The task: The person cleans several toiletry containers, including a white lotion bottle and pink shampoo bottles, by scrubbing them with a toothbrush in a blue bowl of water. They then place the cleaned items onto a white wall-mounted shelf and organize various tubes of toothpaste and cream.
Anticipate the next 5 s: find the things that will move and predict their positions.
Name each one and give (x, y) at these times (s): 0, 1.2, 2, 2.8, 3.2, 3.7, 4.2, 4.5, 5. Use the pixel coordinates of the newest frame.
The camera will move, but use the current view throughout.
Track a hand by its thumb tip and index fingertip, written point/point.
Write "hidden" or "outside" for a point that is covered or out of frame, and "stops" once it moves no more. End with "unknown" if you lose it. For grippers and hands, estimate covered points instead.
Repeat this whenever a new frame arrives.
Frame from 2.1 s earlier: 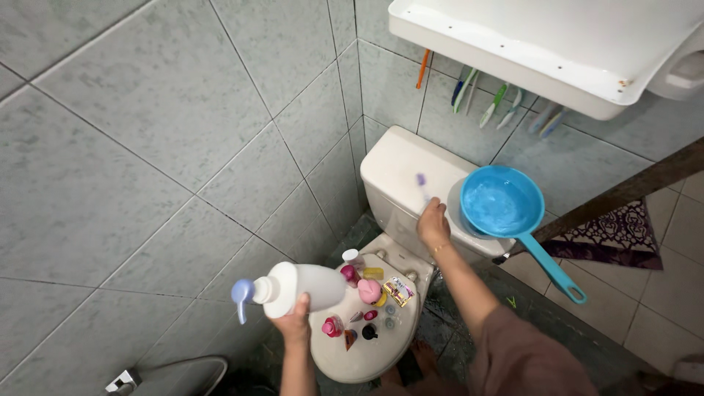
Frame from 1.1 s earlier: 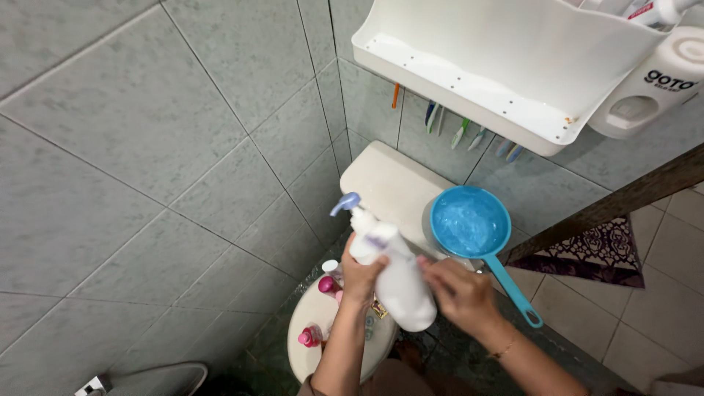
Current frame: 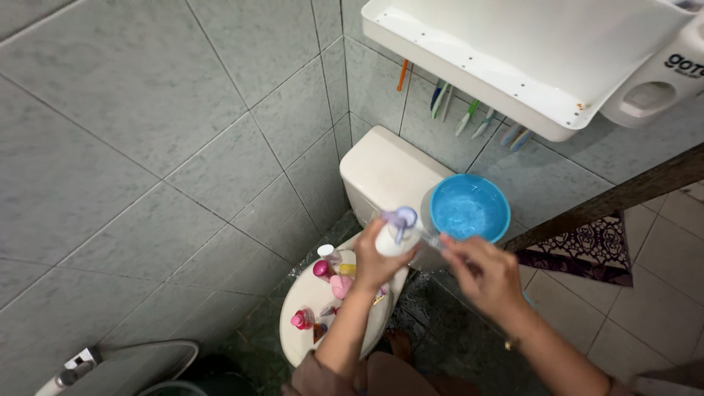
white pump lotion bottle: (399, 236) (407, 180) (402, 180) (408, 183) (405, 186) (404, 183) (404, 178) (403, 180) (392, 185)
clear toothbrush with purple head: (424, 234) (425, 194) (415, 192) (420, 195) (423, 182) (415, 185) (404, 223) (424, 206) (414, 201)
left hand: (418, 246)/(397, 218) (422, 162)/(413, 161) (420, 174)/(405, 160) (423, 186)/(408, 161) (420, 191)/(405, 162) (401, 172)/(392, 163) (405, 163)/(394, 155) (402, 160)/(391, 150) (397, 174)/(382, 167)
right hand: (448, 253)/(444, 243) (432, 206)/(430, 200) (421, 213)/(420, 203) (434, 217)/(435, 206) (431, 209)/(432, 198) (419, 209)/(421, 199) (406, 238)/(405, 224) (432, 232)/(431, 221) (419, 224)/(419, 213)

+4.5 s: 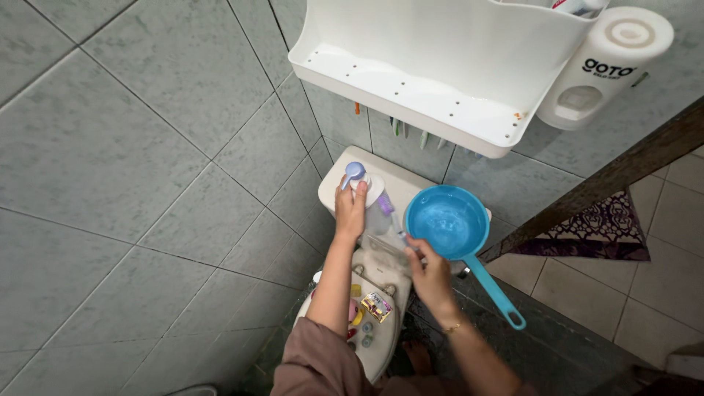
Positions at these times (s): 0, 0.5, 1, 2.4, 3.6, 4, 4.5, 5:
white pump lotion bottle: (371, 199) (362, 205) (335, 248) (302, 280) (291, 289) (309, 257) (344, 223) (366, 191)
clear toothbrush with purple head: (395, 222) (388, 215) (381, 226) (373, 255) (362, 265) (338, 267) (385, 232) (438, 210)
left hand: (364, 181)/(355, 171) (366, 193)/(350, 189) (313, 262)/(304, 264) (232, 311)/(235, 314) (222, 321)/(231, 309) (254, 277)/(247, 273) (331, 207)/(320, 205) (370, 173)/(349, 169)
right hand: (406, 247)/(404, 236) (397, 238)/(396, 226) (399, 247)/(394, 236) (390, 287)/(388, 277) (385, 291)/(382, 279) (368, 295)/(363, 279) (401, 254)/(398, 240) (450, 214)/(448, 210)

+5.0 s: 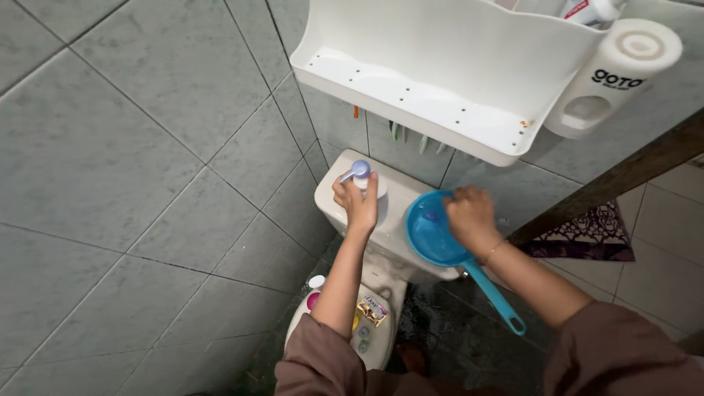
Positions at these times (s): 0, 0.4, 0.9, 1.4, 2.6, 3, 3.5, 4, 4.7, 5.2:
clear toothbrush with purple head: (442, 213) hidden hidden hidden hidden hidden hidden (438, 251) stops
left hand: (376, 175)/(353, 171) (380, 182)/(360, 169) (373, 166)/(363, 152) (382, 174)/(362, 159) (378, 220)/(360, 190) (383, 190)/(350, 156) (386, 173)/(368, 158) (383, 221)/(363, 194) (382, 181)/(363, 161) (384, 222)/(367, 195)
right hand: (454, 217)/(453, 214) (419, 205)/(421, 211) (367, 150)/(372, 150) (425, 231)/(427, 240) (436, 220)/(437, 227) (407, 190)/(408, 203) (358, 160)/(358, 154) (435, 239)/(441, 244) (351, 176)/(353, 156) (348, 196)/(355, 151)

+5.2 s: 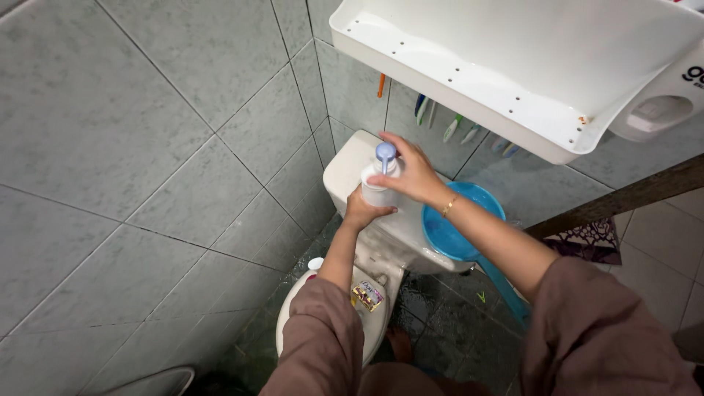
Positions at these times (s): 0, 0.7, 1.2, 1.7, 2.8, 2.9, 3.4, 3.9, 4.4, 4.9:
white pump lotion bottle: (380, 184) (303, 215) (316, 176) outside outside outside outside stops
large red Pepsodent toothpaste tube: hidden hidden outside outside outside outside outside outside (412, 232) (399, 225)
left hand: (395, 211)/(379, 182) (307, 218)/(318, 215) (301, 230)/(277, 214) (419, 145)/(393, 64) (416, 152)/(403, 68) (414, 152)/(399, 69) (404, 195)/(393, 139) (382, 240)/(373, 203) (396, 156)/(457, 158) (413, 200)/(421, 189)
right hand: (369, 180)/(380, 134) (289, 234)/(299, 180) (289, 192)/(309, 100) outside outside outside (345, 100)/(362, 73) outside (450, 241)/(434, 228) outside

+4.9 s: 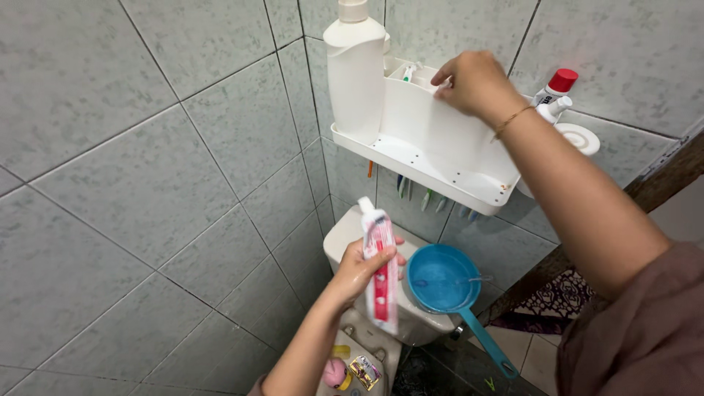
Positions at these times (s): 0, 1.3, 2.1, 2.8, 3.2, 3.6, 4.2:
large red Pepsodent toothpaste tube: (381, 267) (386, 271) (376, 282) (366, 284) (365, 286) (397, 243) (650, 3)
small pink tube with white cap: (448, 85) (485, 102) (480, 97) (480, 97) (480, 97) hidden hidden
white and blue toothpaste tube: (551, 110) hidden (536, 79) (476, 55) (458, 85) stops
left hand: (390, 249)/(397, 243) (406, 255)/(409, 243) (396, 263)/(398, 251) (384, 265)/(388, 252) (383, 265)/(387, 251) (397, 200)/(418, 200) (481, 89)/(448, 67)
right hand: (438, 95)/(437, 80) (482, 84)/(499, 79) (549, 45)/(550, 41) (467, 6)/(485, 15) (475, 64)/(477, 65) (490, 77)/(476, 62) (599, 16)/(598, 14)

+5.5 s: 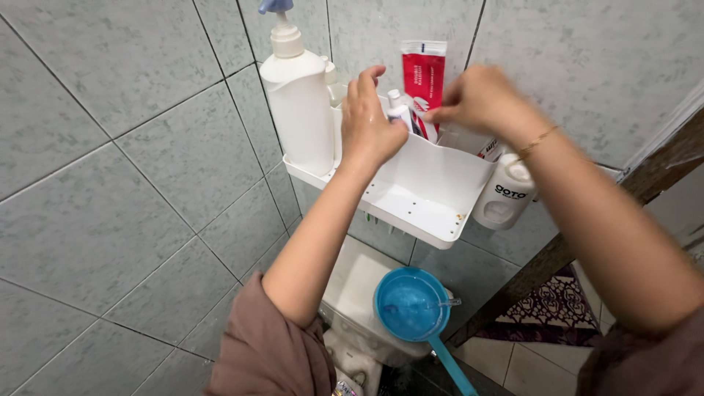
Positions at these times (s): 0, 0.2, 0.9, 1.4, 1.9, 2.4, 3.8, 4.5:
clear toothbrush with purple head: (424, 305) (424, 305) (424, 305) (424, 305) (424, 305) hidden (422, 291) (335, 321)
white Enzim tube with red cap: (491, 147) (491, 147) (454, 123) (455, 130) (425, 154) hidden hidden hidden
pink bottle with round magenta cap: hidden hidden hidden hidden outside outside (258, 392) (324, 327)
left hand: (397, 115)/(380, 68) (393, 121)/(374, 73) (334, 259)/(327, 237) (262, 350)/(254, 331) (211, 394)/(204, 376) outside outside/(246, 389) (331, 326)/(314, 311)
right hand: (430, 116)/(445, 104) (480, 121)/(503, 101) (469, 120)/(463, 91) (485, 114)/(489, 90) unknown

